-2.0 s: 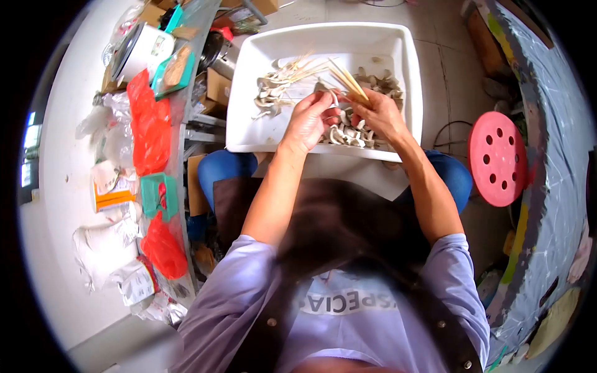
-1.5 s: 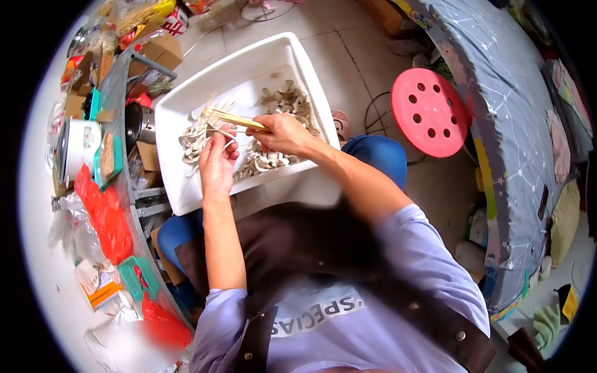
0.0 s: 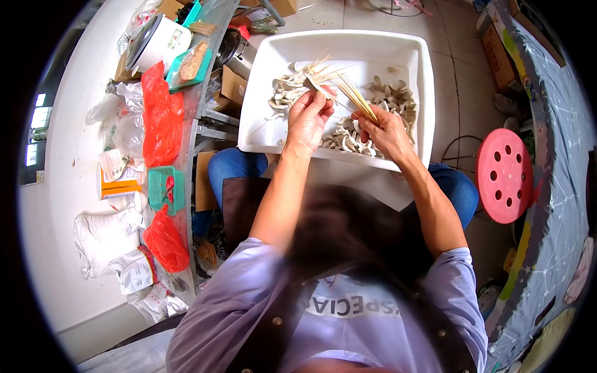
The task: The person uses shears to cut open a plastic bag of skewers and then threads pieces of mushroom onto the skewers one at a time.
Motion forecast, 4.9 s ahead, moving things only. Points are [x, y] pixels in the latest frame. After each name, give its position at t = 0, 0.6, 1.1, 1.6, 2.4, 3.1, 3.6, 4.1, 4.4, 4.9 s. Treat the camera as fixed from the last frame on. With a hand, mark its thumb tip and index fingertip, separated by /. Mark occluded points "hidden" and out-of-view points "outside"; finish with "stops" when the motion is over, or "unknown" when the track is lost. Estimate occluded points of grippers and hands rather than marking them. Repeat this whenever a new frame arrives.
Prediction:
bundle of bamboo skewers: [362, 105] [371, 98] [400, 79] [399, 82] [374, 99] [371, 104] [369, 105] [367, 105] [366, 104] [412, 78]
oyster mushroom piece: hidden hidden hidden [346, 95] [337, 92] [326, 92] [320, 88] [326, 88] [333, 92] hidden
left hand: [320, 93]/[325, 87] [317, 90]/[322, 91] [347, 108]/[348, 103] [339, 98]/[340, 96] [345, 96]/[341, 95] [321, 91]/[327, 88] [319, 86]/[326, 79] [329, 89]/[330, 84] [337, 94]/[337, 90] [279, 72]/[285, 81]
right hand: [362, 120]/[355, 117] [370, 114]/[369, 110] [393, 89]/[385, 86] [391, 90]/[383, 93] [367, 110]/[368, 116] [365, 120]/[364, 117] [365, 122]/[364, 118] [362, 120]/[363, 116] [361, 116]/[363, 116] [402, 90]/[392, 88]

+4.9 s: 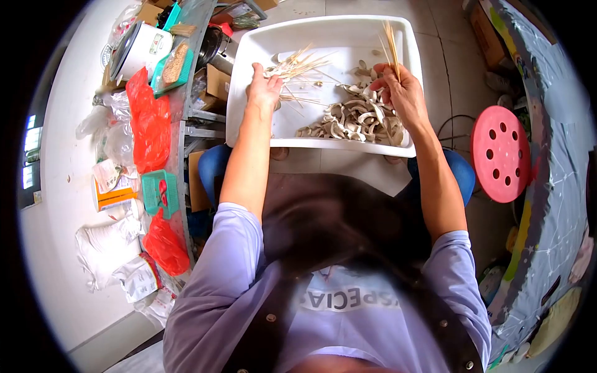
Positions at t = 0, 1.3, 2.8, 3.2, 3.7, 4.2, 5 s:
bundle of bamboo skewers: [395, 58] [363, 83] [351, 91] [347, 92] [389, 60] [383, 65] [354, 90]
oyster mushroom piece: hidden [319, 83] [310, 80] [315, 83] [263, 78] hidden hidden
single bamboo skewer: hidden [335, 82] [331, 92] [332, 96] [292, 95] hidden hidden
left hand: [260, 64]/[267, 73] [317, 84]/[315, 79] [318, 83]/[309, 75] [324, 88]/[314, 79] [272, 75]/[270, 75] [338, 125]/[338, 119] [337, 86]/[337, 89]
right hand: [385, 71]/[375, 70] [357, 95]/[352, 97] [348, 103]/[345, 107] [344, 104]/[343, 108] [383, 68]/[374, 71] [377, 73]/[371, 78] [346, 98]/[345, 109]

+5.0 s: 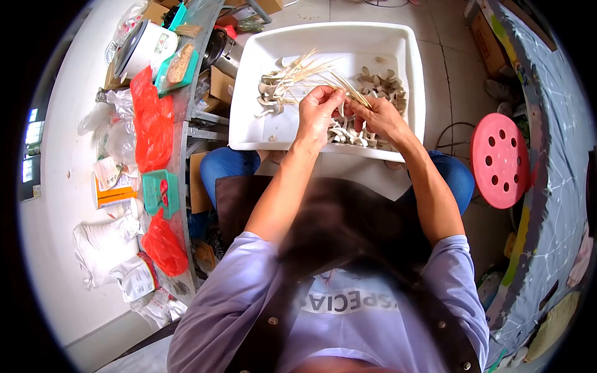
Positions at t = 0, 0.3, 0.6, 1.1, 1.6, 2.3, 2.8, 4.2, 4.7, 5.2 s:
bundle of bamboo skewers: [358, 96] [366, 90] [372, 87] [367, 90] [366, 91] [360, 96] [410, 69] [359, 96] [359, 95] [353, 97]
oyster mushroom piece: [340, 105] [341, 104] [323, 87] [303, 77] [303, 77] [308, 79] hidden hidden hidden hidden
single bamboo skewer: hidden [348, 96] [343, 91] [336, 96] [335, 96] [332, 96] [296, 100] hidden hidden hidden
left hand: [342, 92]/[342, 94] [339, 90]/[339, 92] [318, 87]/[313, 76] [296, 80]/[290, 69] [300, 79]/[294, 67] [312, 84]/[305, 74] [281, 75]/[278, 77] [317, 81]/[311, 69] [315, 79]/[311, 68] [322, 84]/[317, 73]
right hand: [350, 103]/[349, 114] [356, 101]/[354, 107] [359, 101]/[357, 103] [357, 105]/[353, 105] [356, 105]/[353, 105] [351, 107]/[350, 107] [398, 69]/[385, 70] [353, 108]/[347, 110] [354, 108]/[348, 109] [349, 105]/[345, 111]

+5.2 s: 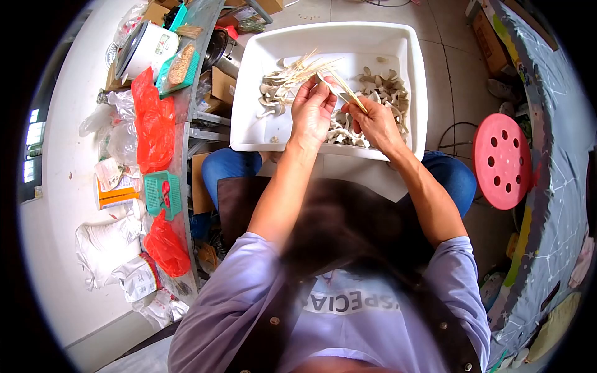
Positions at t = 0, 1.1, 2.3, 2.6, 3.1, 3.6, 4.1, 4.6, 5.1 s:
bundle of bamboo skewers: [354, 98] [420, 68] [362, 97] [367, 94] [359, 103] [356, 101] [360, 101] [354, 101] [352, 102]
oyster mushroom piece: hidden [377, 113] [334, 111] [332, 99] [304, 82] [301, 79] [303, 78] [305, 77] [312, 81]
single bamboo skewer: hidden hidden hidden [348, 95] [333, 102] [332, 100] [335, 98] [332, 98] [335, 102]
left hand: [323, 85]/[318, 74] [374, 117]/[378, 108] [337, 91]/[335, 95] [328, 90]/[328, 83] [299, 82]/[288, 71] [298, 80]/[290, 69] unknown
right hand: [351, 106]/[347, 112] [405, 74]/[392, 72] [353, 106]/[350, 118] [357, 104]/[353, 110] [349, 112]/[348, 116] [347, 108]/[347, 116] [351, 108]/[350, 113] [348, 109]/[350, 116] [346, 110]/[351, 117]

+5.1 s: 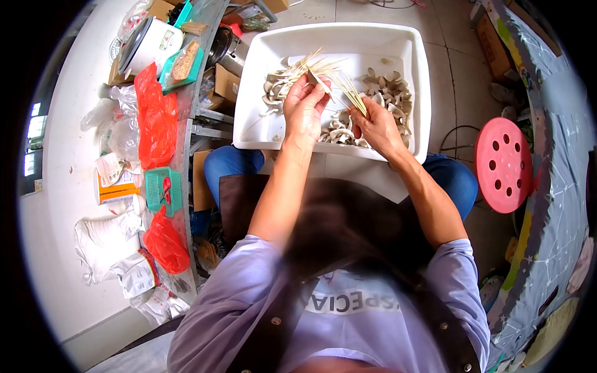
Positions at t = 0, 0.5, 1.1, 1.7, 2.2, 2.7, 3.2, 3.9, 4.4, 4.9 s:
bundle of bamboo skewers: [357, 103] [399, 73] [425, 71] [382, 86] [366, 99] [366, 101] [359, 101] [357, 105] [396, 74] [424, 65]
oyster mushroom piece: hidden hidden [376, 122] [336, 88] [319, 75] [314, 73] [318, 73] [318, 75] [304, 76] hidden
single bamboo skewer: hidden hidden hidden hidden [346, 94] [345, 95] [341, 97] [338, 97] [332, 97] hidden
left hand: [322, 85]/[314, 71] [307, 79]/[304, 73] [374, 125]/[371, 118] [327, 84]/[330, 78] [313, 79]/[308, 71] [311, 76]/[304, 65] [316, 76]/[308, 68] [319, 78]/[311, 71] [297, 72]/[301, 74] [381, 102]/[378, 95]
right hand: [351, 110]/[356, 117] [394, 85]/[386, 86] [411, 76]/[401, 75] [374, 96]/[365, 98] [359, 106]/[355, 114] [360, 108]/[356, 115] [354, 114]/[346, 119] [351, 113]/[344, 121] [390, 85]/[381, 84] [417, 68]/[398, 72]

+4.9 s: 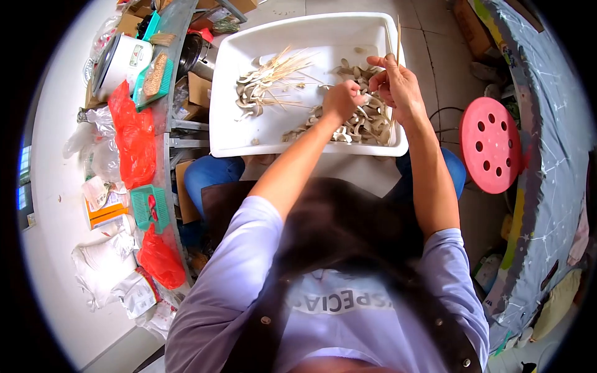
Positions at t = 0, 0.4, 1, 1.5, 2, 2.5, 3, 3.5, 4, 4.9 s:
bundle of bamboo skewers: [397, 51] [397, 55] [338, 89] [343, 87] [338, 93] [337, 94] [332, 93] [334, 89] [334, 93] [386, 53]
oyster mushroom piece: [361, 91] [339, 93] [308, 74] [299, 75] [295, 70] [295, 69] [297, 67] [307, 66] [306, 71] [256, 70]
single bamboo skewer: hidden hidden hidden hidden [324, 94] [324, 94] [319, 89] [324, 84] [324, 88] [244, 45]
left hand: [356, 93]/[353, 87] [335, 87]/[336, 84] [304, 80]/[306, 79] [293, 79]/[298, 77] [295, 75]/[294, 73] [295, 74]/[293, 72] [300, 73]/[301, 69] [316, 76]/[316, 74] [310, 73]/[314, 70] [354, 104]/[354, 99]
right hand: [390, 55]/[370, 62] [384, 64]/[368, 65] [341, 102]/[339, 103] [342, 99]/[338, 102] [340, 105]/[335, 113] [340, 105]/[335, 112] [333, 98]/[327, 109] [333, 94]/[330, 105] [335, 103]/[331, 111] [379, 57]/[370, 66]

